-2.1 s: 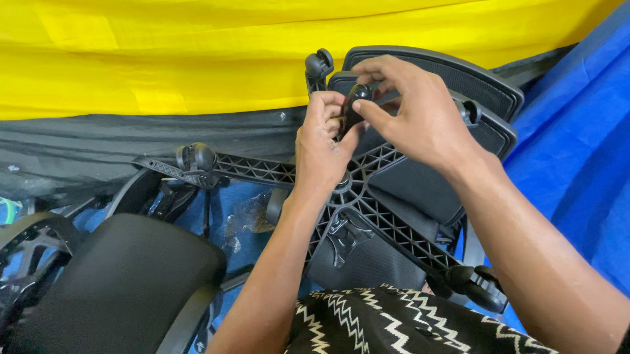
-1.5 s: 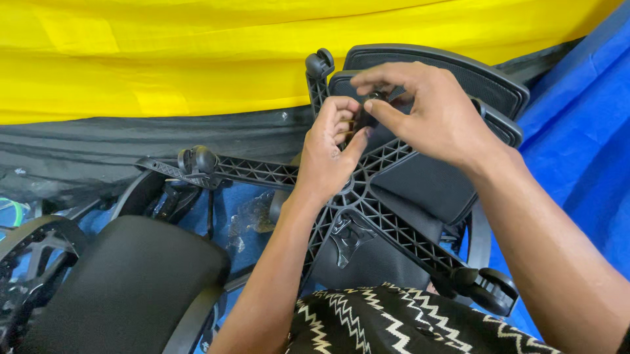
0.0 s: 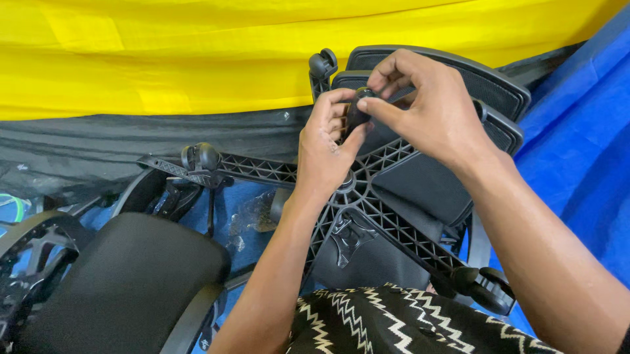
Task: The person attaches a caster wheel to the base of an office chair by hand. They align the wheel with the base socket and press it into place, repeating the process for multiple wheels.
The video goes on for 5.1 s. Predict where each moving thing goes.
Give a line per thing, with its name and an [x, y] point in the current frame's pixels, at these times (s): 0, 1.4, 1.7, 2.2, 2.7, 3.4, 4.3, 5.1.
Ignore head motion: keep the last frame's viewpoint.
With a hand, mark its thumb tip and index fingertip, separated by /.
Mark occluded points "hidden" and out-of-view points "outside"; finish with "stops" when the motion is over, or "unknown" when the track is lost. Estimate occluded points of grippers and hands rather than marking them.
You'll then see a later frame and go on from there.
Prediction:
left hand: [367, 130]/[352, 96] [373, 131]/[358, 99] [373, 131]/[361, 102] [368, 129]/[360, 104] [372, 130]/[357, 106] [374, 126]/[352, 105] [371, 129]/[349, 106] [377, 138]/[361, 112]
right hand: [366, 105]/[375, 86] [360, 110]/[376, 90] [365, 100]/[368, 84] [372, 106]/[364, 86] [368, 112]/[360, 89] [373, 110]/[363, 83] [374, 108]/[382, 86] [375, 111]/[379, 95]

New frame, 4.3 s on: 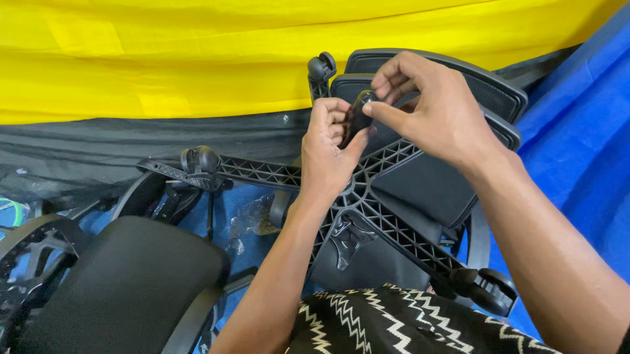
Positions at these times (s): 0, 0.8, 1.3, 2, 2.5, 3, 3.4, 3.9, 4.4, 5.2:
glossy black-handled screwdriver: [360, 113] [362, 119] [364, 122] [364, 124] [363, 120] [364, 120] [365, 112] [361, 123] [366, 127] [370, 125]
left hand: [371, 130]/[348, 108] [377, 139]/[360, 114] [380, 142]/[361, 115] [375, 140]/[362, 131] [376, 135]/[359, 117] [375, 139]/[361, 119] [372, 133]/[356, 115] [378, 134]/[365, 120] [380, 138]/[365, 117] [377, 142]/[367, 112]
right hand: [373, 110]/[381, 87] [374, 113]/[378, 96] [365, 115]/[383, 97] [368, 116]/[385, 103] [358, 120]/[387, 105] [369, 110]/[378, 92] [374, 110]/[368, 88] [371, 117]/[361, 100] [374, 120]/[377, 105] [379, 121]/[386, 113]

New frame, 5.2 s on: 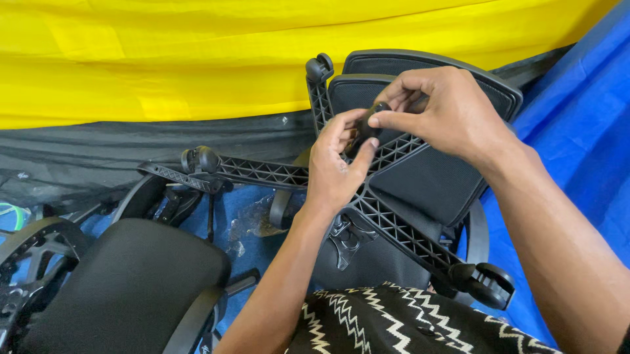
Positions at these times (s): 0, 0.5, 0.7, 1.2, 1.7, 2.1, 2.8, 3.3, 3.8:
glossy black-handled screwdriver: [368, 127] [364, 131] [364, 128] [362, 125] [361, 119] stops
left hand: [376, 143]/[366, 113] [379, 140]/[354, 121] [377, 139]/[352, 121] [371, 139]/[345, 121] [367, 139]/[349, 112] [366, 137]/[341, 119] [362, 143]/[348, 124] [363, 141]/[352, 125] [363, 143]/[343, 128]
right hand: [378, 122]/[384, 114] [378, 134]/[362, 111] [374, 132]/[362, 108] [380, 128]/[361, 101] [378, 119]/[360, 96] [364, 119]/[370, 96] [361, 119]/[361, 94] [354, 115]/[372, 91] [360, 114]/[374, 93]

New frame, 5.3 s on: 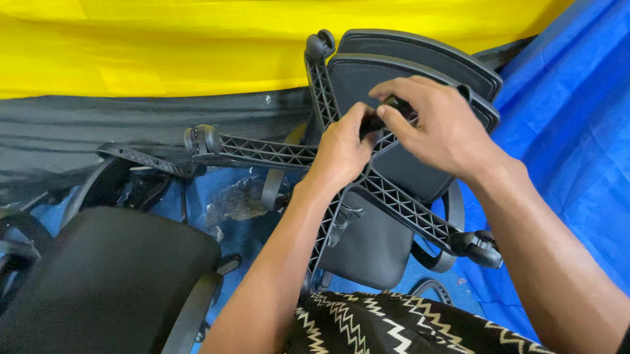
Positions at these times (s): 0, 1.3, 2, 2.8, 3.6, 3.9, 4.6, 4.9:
glossy black-handled screwdriver: [381, 114] [374, 108] [366, 99] [364, 95] [375, 90] [364, 99] [375, 98] [360, 108]
left hand: [377, 134]/[372, 115] [367, 131]/[364, 112] [348, 129]/[355, 107] [365, 115]/[353, 105] [370, 117]/[365, 89] [365, 113]/[352, 94] [362, 127]/[365, 91] [362, 126]/[346, 105]
right hand: [384, 111]/[378, 93] [383, 110]/[380, 92] [373, 97]/[362, 63] [354, 84]/[356, 63] [389, 84]/[365, 64] [365, 96]/[361, 79] [392, 118]/[370, 57] [362, 107]/[356, 86]

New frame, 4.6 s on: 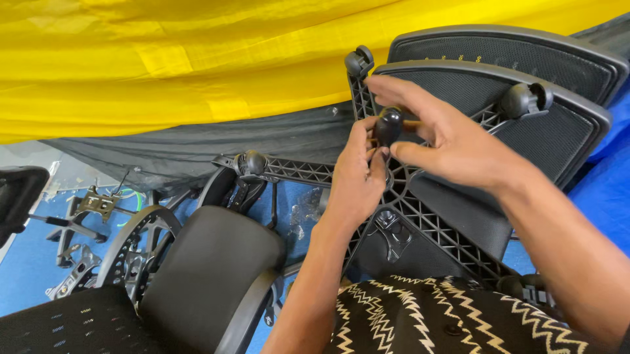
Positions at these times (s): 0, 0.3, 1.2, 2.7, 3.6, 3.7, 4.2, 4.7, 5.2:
glossy black-handled screwdriver: [388, 128] [376, 137] [389, 132] [402, 122] [413, 120] [416, 123] [409, 122] [398, 122] [406, 120]
left hand: [383, 153]/[383, 118] [385, 152]/[366, 131] [397, 155]/[380, 130] [401, 155]/[392, 132] [398, 148]/[395, 128] [410, 154]/[400, 129] [405, 148]/[391, 123] [401, 146]/[389, 128] [400, 141]/[391, 126]
right hand: [397, 151]/[372, 92] [367, 139]/[368, 117] [384, 129]/[385, 112] [405, 119]/[412, 97] [411, 122]/[423, 107] [406, 112]/[439, 113] [410, 115]/[418, 103] [398, 116]/[411, 106] [405, 116]/[416, 108]

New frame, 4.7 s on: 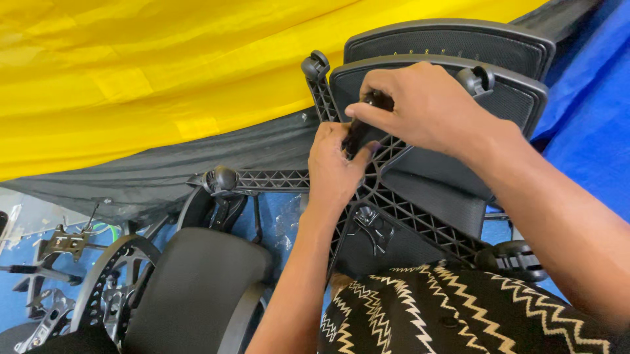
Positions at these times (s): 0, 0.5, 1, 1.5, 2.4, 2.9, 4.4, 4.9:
glossy black-handled screwdriver: [363, 121] [371, 118] [363, 122] [349, 115] [347, 109] [350, 113] [356, 118] [351, 119]
left hand: [371, 145]/[356, 127] [369, 140]/[358, 125] [367, 149]/[352, 130] [346, 147]/[346, 124] [348, 134]/[344, 113] [354, 140]/[346, 114] [366, 149]/[348, 124] [361, 148]/[342, 126]
right hand: [361, 116]/[374, 104] [369, 114]/[379, 105] [352, 119]/[365, 109] [346, 116]/[343, 94] [342, 109]/[328, 84] [352, 115]/[337, 85] [357, 110]/[357, 92] [349, 118]/[343, 99]

